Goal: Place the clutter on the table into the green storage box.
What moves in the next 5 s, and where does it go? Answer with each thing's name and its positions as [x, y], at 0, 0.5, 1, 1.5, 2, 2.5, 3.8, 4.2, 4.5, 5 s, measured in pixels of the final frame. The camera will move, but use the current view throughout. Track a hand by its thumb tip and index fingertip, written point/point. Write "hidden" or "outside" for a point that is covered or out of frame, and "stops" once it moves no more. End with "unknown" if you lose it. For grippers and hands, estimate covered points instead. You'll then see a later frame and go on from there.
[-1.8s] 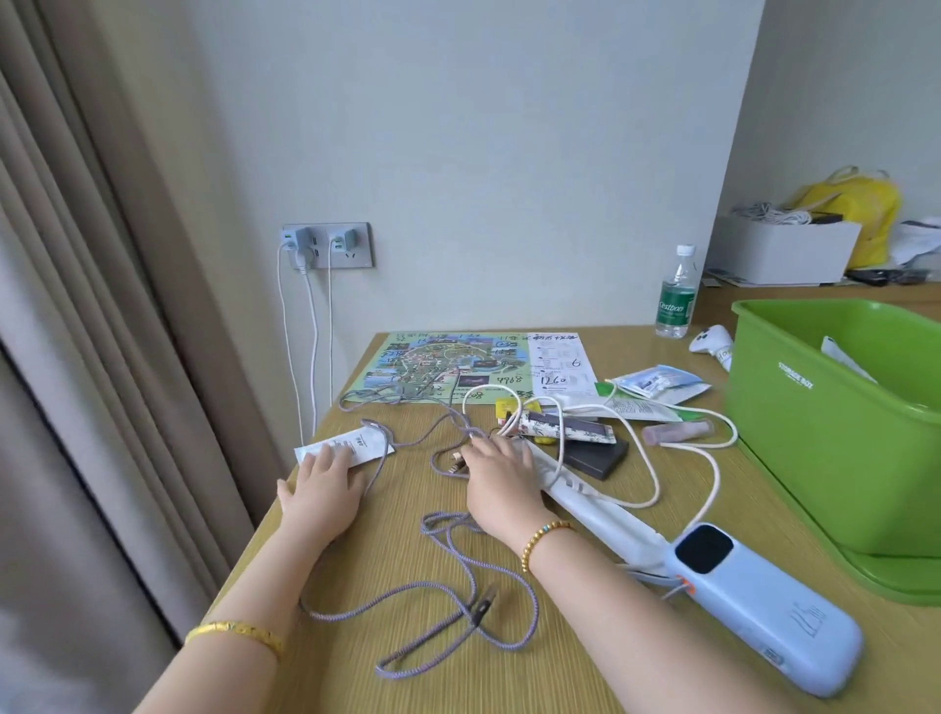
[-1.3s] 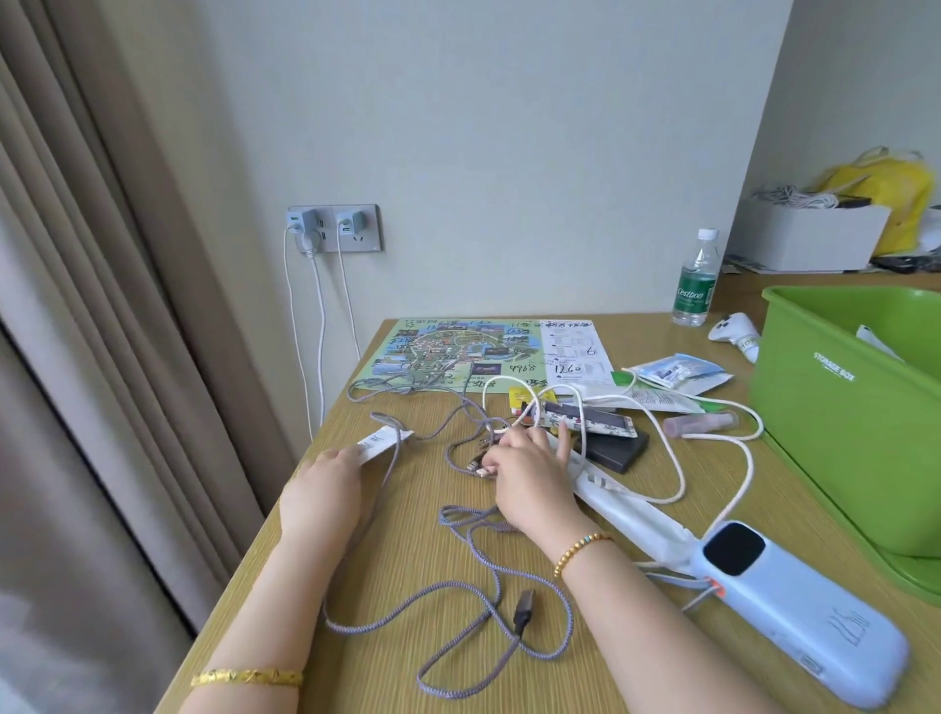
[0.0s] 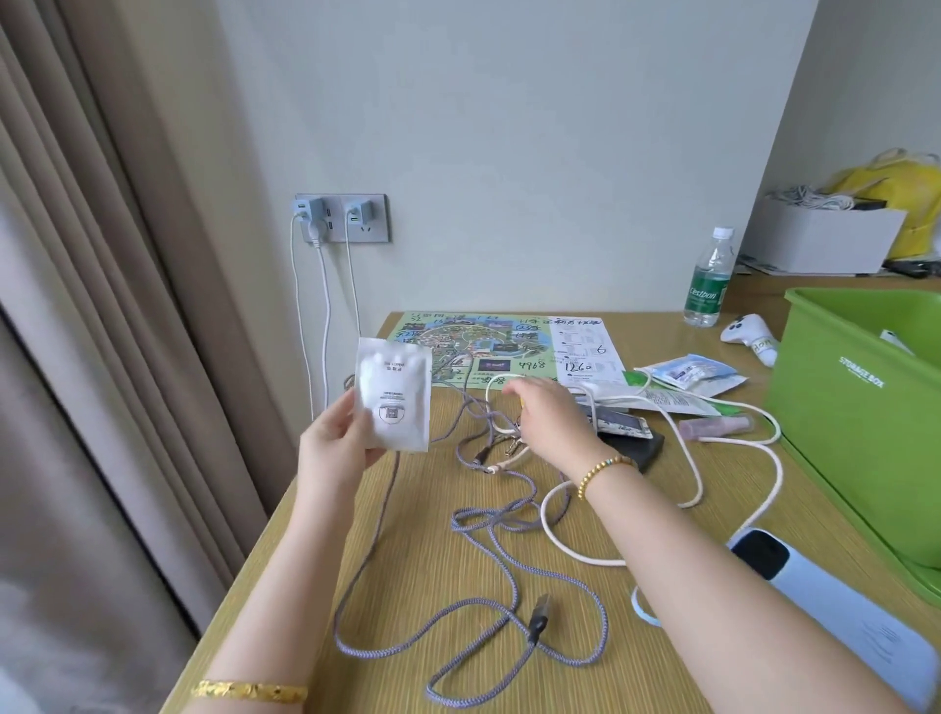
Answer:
small white sachet: [394, 396] [444, 451] [444, 409] [637, 289] outside outside hidden hidden hidden hidden
keychain with yellow charm: hidden hidden [543, 370] [745, 316] outside hidden hidden hidden hidden hidden
light blue power bank: [835, 612] [835, 612] [835, 612] [835, 612] [835, 612] [835, 612] outside outside outside outside
left hand: [368, 409]/[374, 381] [403, 457]/[433, 438] [414, 427]/[434, 416] [614, 325]/[620, 292] [924, 308]/outside [913, 351]/[909, 332] [897, 264]/[875, 251] outside outside/[926, 361] [893, 346]/[895, 343]
right hand: [532, 406]/[502, 386] [534, 405]/[525, 422] [564, 323]/[550, 332] [741, 277]/[759, 263] outside outside outside outside outside [912, 398]/outside

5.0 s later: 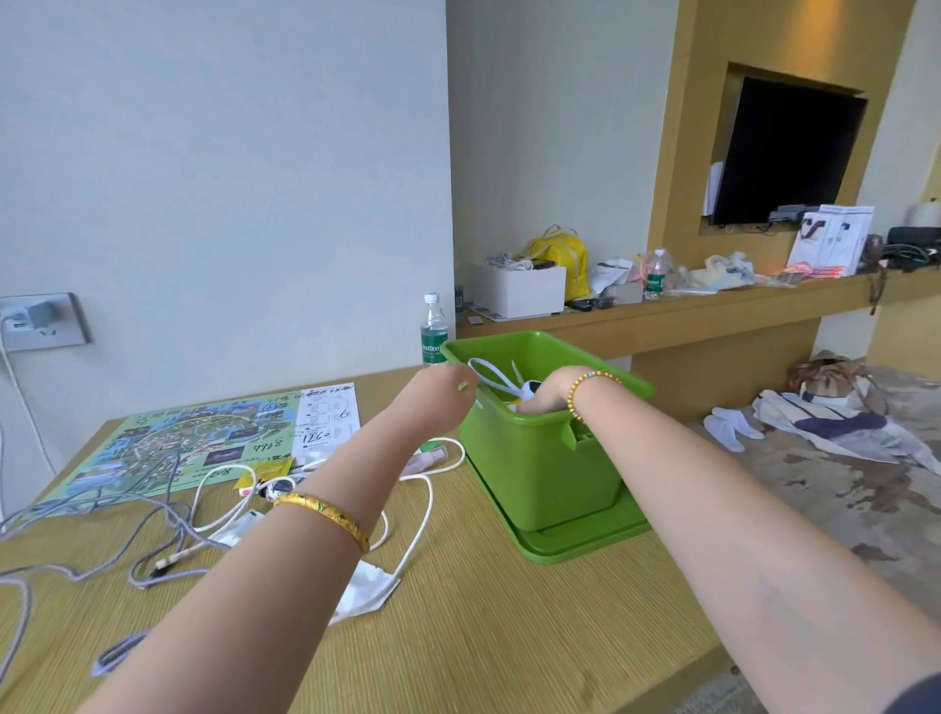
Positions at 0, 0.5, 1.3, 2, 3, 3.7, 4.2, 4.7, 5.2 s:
light blue power bank: [531, 395] [562, 405] stops
long white packet: [360, 589] [360, 589] [360, 589] [360, 589] [339, 556] [320, 483] [312, 497] [226, 443] [293, 339]
patterned hand cream tube: [339, 484] [339, 484] [339, 484] [339, 484] [344, 489] [381, 482] [392, 472] [380, 495] [393, 394]
white data cable: [426, 508] [426, 508] [366, 549] [353, 549] [423, 552] stops
left hand: [464, 381]/[477, 377] [474, 388]/[485, 372] [269, 583]/[291, 541] [247, 538]/[246, 547] [296, 560]/[291, 520] [274, 506]/[301, 481] [287, 497]/[290, 497] [207, 462]/[226, 496] [272, 348]/[290, 363]
right hand: [505, 412]/[540, 396] [549, 390]/[566, 383] [319, 553]/[330, 551] [340, 515]/[347, 526] [343, 494]/[354, 527] [392, 472]/[376, 494] [395, 450]/[397, 484] [404, 455]/[392, 481] [422, 388]/[411, 367]

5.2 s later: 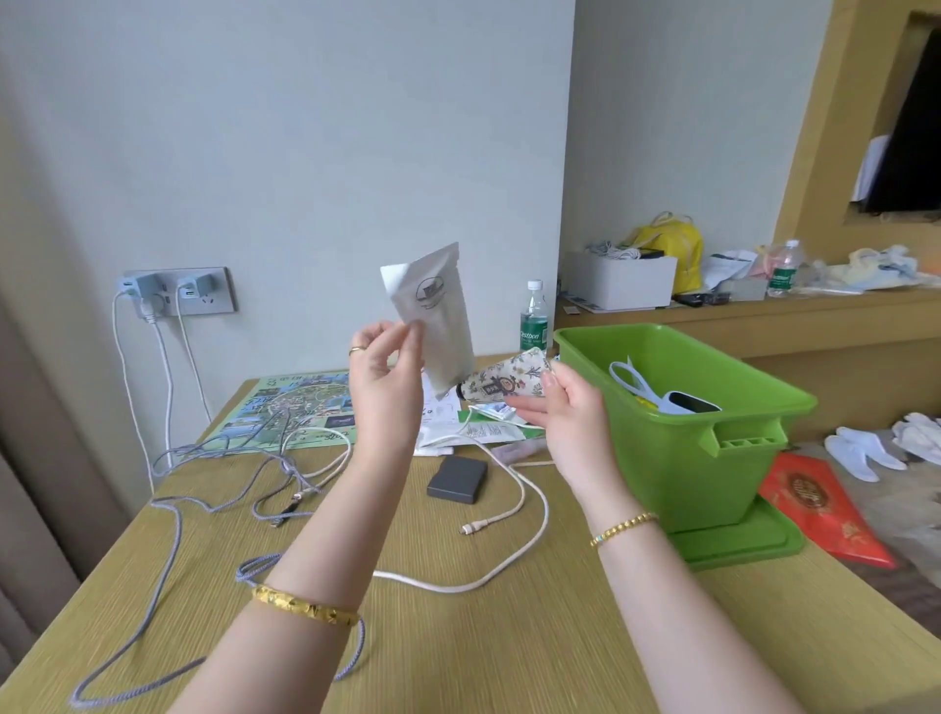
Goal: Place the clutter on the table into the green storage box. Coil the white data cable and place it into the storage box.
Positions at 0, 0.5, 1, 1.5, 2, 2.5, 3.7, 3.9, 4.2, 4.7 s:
long white packet: [434, 317] [670, 298] [646, 396] [673, 408] [627, 397] hidden hidden hidden hidden hidden
patterned hand cream tube: [504, 378] [681, 326] [693, 357] [687, 389] [690, 394] stops
white data cable: [522, 549] [522, 549] [522, 549] [522, 549] [522, 549] [522, 549] [430, 497] [419, 508] [413, 510] [425, 511]
left hand: [414, 324]/[431, 340] [624, 310]/[640, 313] [606, 360]/[624, 377] [653, 400]/[621, 402] [584, 340]/[588, 352] [422, 444]/[431, 436] [385, 510]/[359, 497] [369, 494]/[348, 505] [328, 485]/[324, 482] [380, 442]/[379, 443]
right hand: [548, 374]/[535, 352] [717, 298]/[702, 312] [715, 340]/[693, 346] [727, 378]/[691, 390] [700, 388]/[703, 406] [494, 435]/[465, 421] [443, 490]/[427, 502] [451, 502]/[438, 524] [457, 498]/[446, 517] [501, 488]/[486, 473]

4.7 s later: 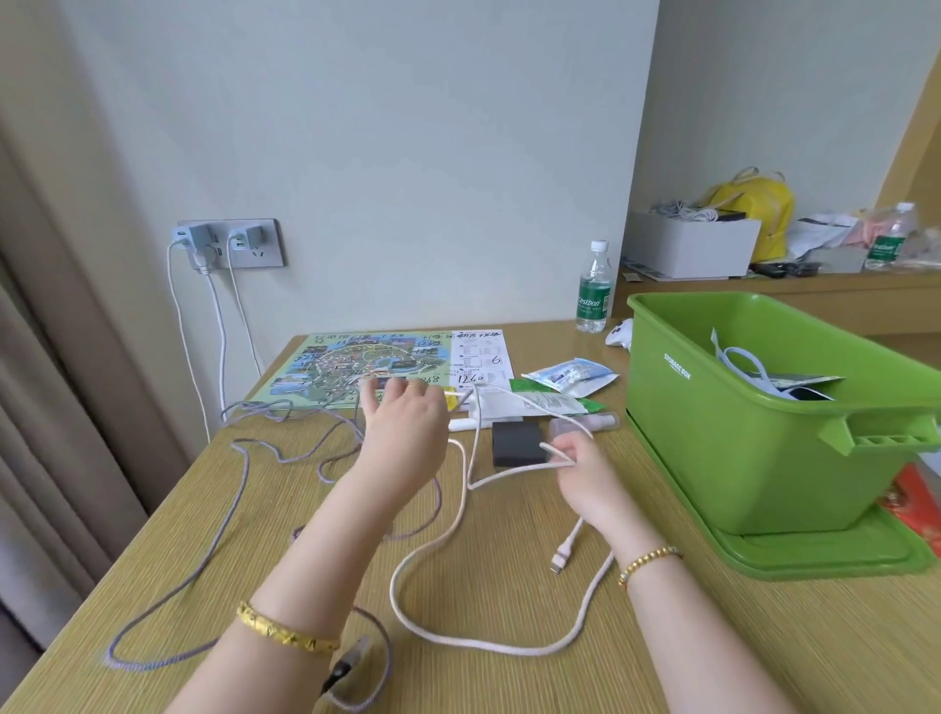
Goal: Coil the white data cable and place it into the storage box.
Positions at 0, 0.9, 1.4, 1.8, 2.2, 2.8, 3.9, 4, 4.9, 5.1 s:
white data cable: [478, 484] [442, 458] [427, 469] [428, 493] [464, 460] [458, 471] [404, 464] [404, 461] [459, 495] [460, 492]
left hand: [434, 408]/[432, 409] [395, 413]/[414, 445] [358, 393]/[386, 374] [335, 400]/[370, 389] [441, 435]/[450, 453] [477, 468]/[480, 493] [389, 400]/[426, 411] [398, 406]/[428, 413] [489, 486]/[476, 515] [484, 476]/[481, 517]
right hand: [562, 466]/[545, 448] [462, 466]/[451, 486] [456, 481]/[450, 511] [457, 478]/[456, 507] [511, 418]/[486, 428] [504, 420]/[473, 419] [437, 494]/[446, 525] [439, 491]/[446, 520] [509, 413]/[480, 427] [509, 411]/[476, 420]

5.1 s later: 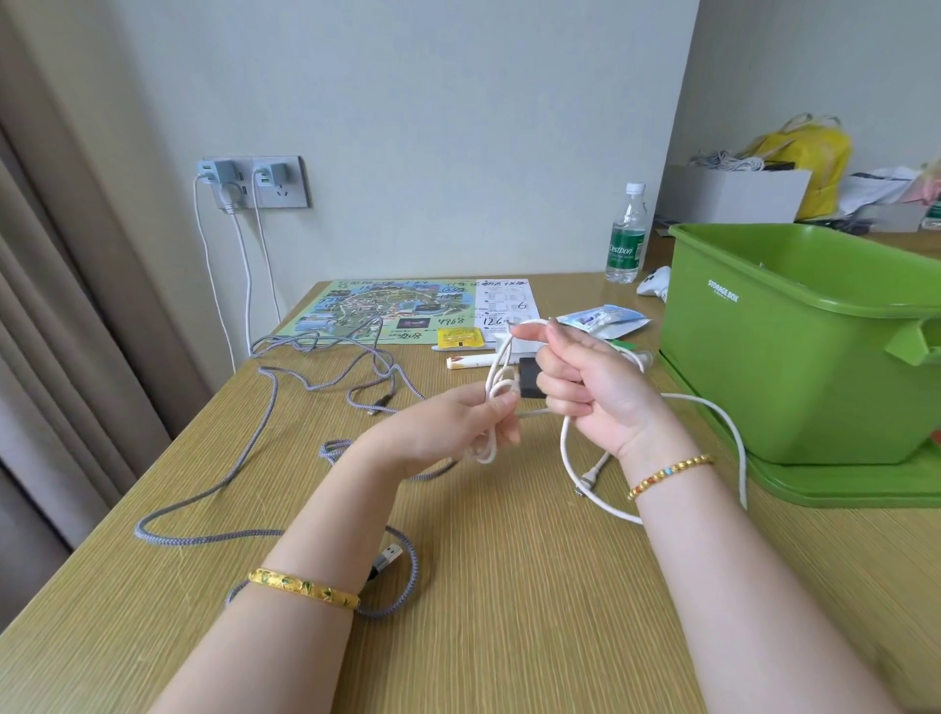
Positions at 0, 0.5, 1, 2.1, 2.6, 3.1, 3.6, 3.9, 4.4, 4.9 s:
white data cable: [496, 389] [478, 350] [424, 359] [496, 376] [499, 378] [492, 403] [470, 364] [437, 358] [430, 358] [445, 361]
left hand: [516, 391]/[512, 431] [475, 335]/[473, 378] [398, 319]/[438, 331] [527, 400]/[502, 414] [511, 381]/[505, 413] [502, 412]/[513, 447] [473, 337]/[485, 373] [427, 322]/[454, 327] [430, 335]/[450, 341] [447, 348]/[464, 367]
right hand: [544, 325]/[510, 332] [555, 321]/[534, 328] [465, 419]/[470, 459] [538, 330]/[517, 350] [518, 346]/[519, 356] [501, 390]/[503, 412] [538, 333]/[532, 356] [487, 392]/[491, 424] [481, 412]/[482, 444] [588, 299]/[594, 336]

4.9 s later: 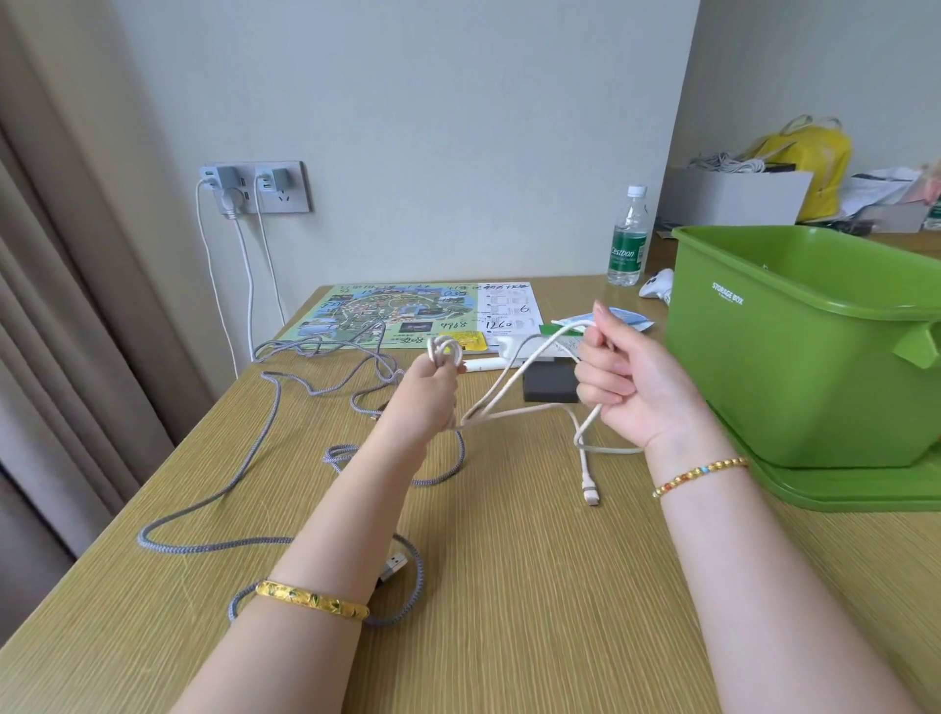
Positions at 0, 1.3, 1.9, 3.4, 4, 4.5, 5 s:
white data cable: [448, 365] [439, 354] [438, 361] [503, 392] [458, 354] [442, 356] [422, 351]
left hand: [451, 352]/[468, 371] [432, 322]/[462, 330] [422, 327]/[460, 343] [520, 413]/[525, 407] [456, 325]/[475, 348] [427, 319]/[454, 333] [411, 326]/[431, 341]
right hand: [592, 302]/[598, 339] [537, 355]/[531, 374] [486, 428]/[491, 457] [519, 370]/[513, 380] [561, 328]/[566, 340] [490, 420]/[493, 446] [490, 412]/[507, 439]

